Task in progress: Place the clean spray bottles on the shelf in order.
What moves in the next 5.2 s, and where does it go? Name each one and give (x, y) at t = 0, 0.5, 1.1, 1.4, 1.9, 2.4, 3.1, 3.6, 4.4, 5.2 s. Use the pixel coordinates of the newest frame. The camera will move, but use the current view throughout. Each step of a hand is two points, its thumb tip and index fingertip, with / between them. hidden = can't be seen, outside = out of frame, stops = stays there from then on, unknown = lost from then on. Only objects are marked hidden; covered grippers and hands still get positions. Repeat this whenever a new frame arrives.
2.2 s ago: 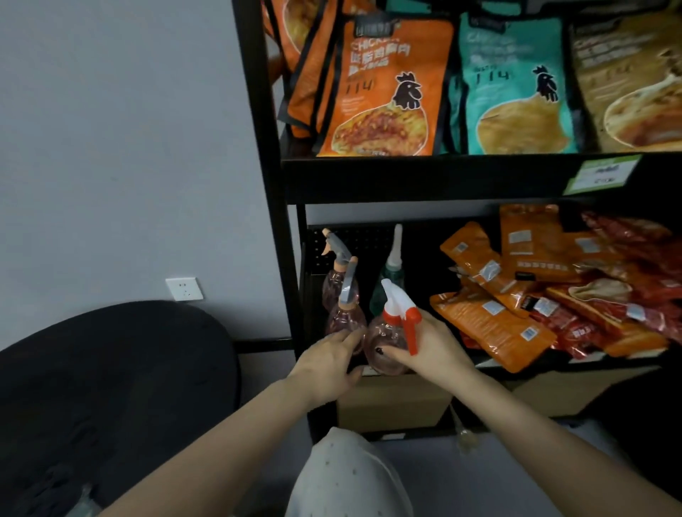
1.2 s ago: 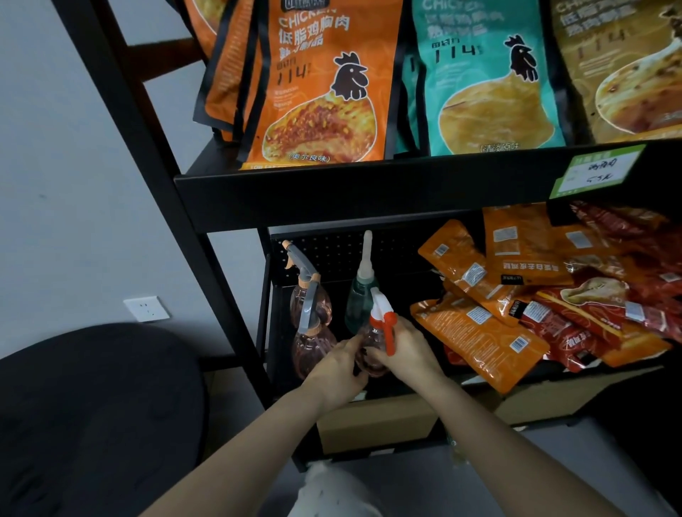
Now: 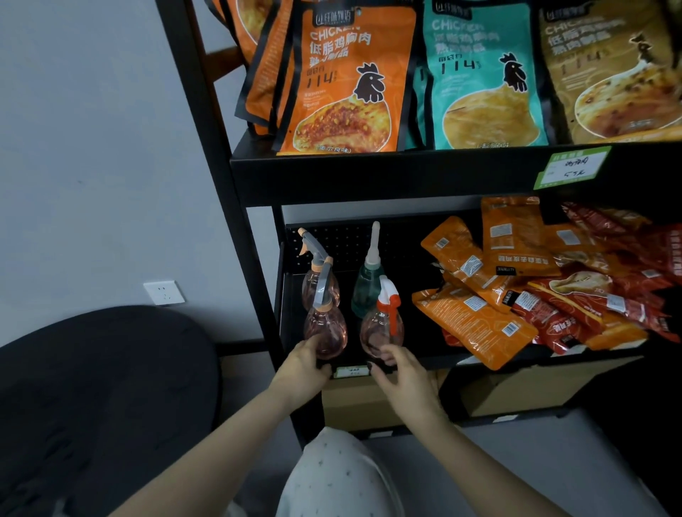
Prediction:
left hand: (327, 366)/(324, 332) (331, 354)/(324, 317) (328, 360)/(317, 318) (328, 350)/(315, 309) (315, 364)/(310, 311) (318, 357)/(313, 308) (312, 322)/(305, 283) (315, 258)/(321, 236) (324, 252)/(323, 253) (318, 249)/(319, 256)
right hand: (372, 364)/(378, 348) (336, 327)/(337, 293) (341, 336)/(346, 300) (337, 352)/(338, 312) (329, 347)/(334, 300) (334, 352)/(338, 305) (341, 339)/(339, 296) (348, 349)/(340, 308) (360, 360)/(347, 326) (360, 366)/(348, 333)

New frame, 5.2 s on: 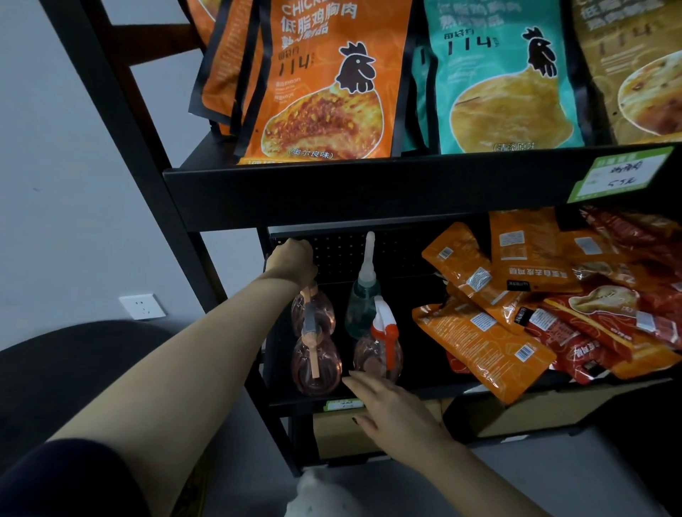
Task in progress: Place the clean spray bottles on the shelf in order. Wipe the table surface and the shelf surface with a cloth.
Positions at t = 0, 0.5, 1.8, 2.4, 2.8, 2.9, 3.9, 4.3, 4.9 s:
left hand: (304, 264)/(304, 273) (368, 252)/(346, 260) (376, 265)/(371, 262) (367, 249)/(373, 253) (362, 258)/(362, 235) (363, 271)/(362, 239) outside/(49, 475) outside outside
right hand: (352, 406)/(338, 365) (394, 402)/(379, 374) (369, 318)/(366, 290) (363, 314)/(373, 288) (383, 306)/(389, 270) (392, 301)/(397, 265) outside/(111, 434) outside outside

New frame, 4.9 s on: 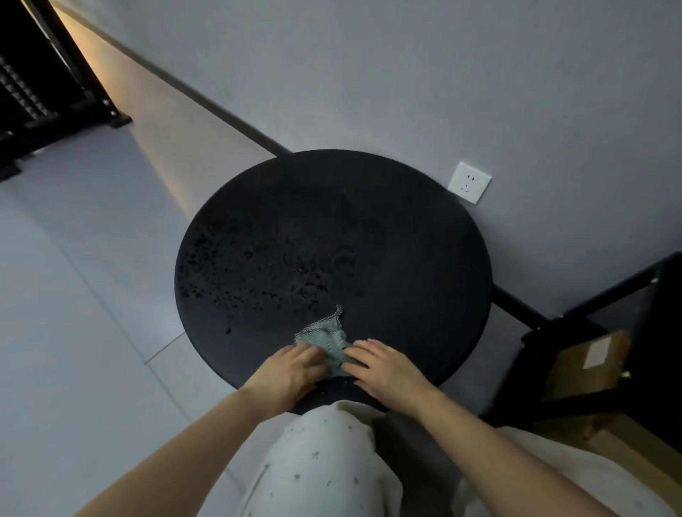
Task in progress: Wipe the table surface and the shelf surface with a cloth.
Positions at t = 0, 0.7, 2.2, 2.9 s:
light green cleaning cloth: (326, 342) (318, 324) outside outside
left hand: (314, 394)/(321, 380) (301, 364)/(309, 352) outside outside
right hand: (362, 397)/(348, 372) (350, 349)/(338, 346) outside outside

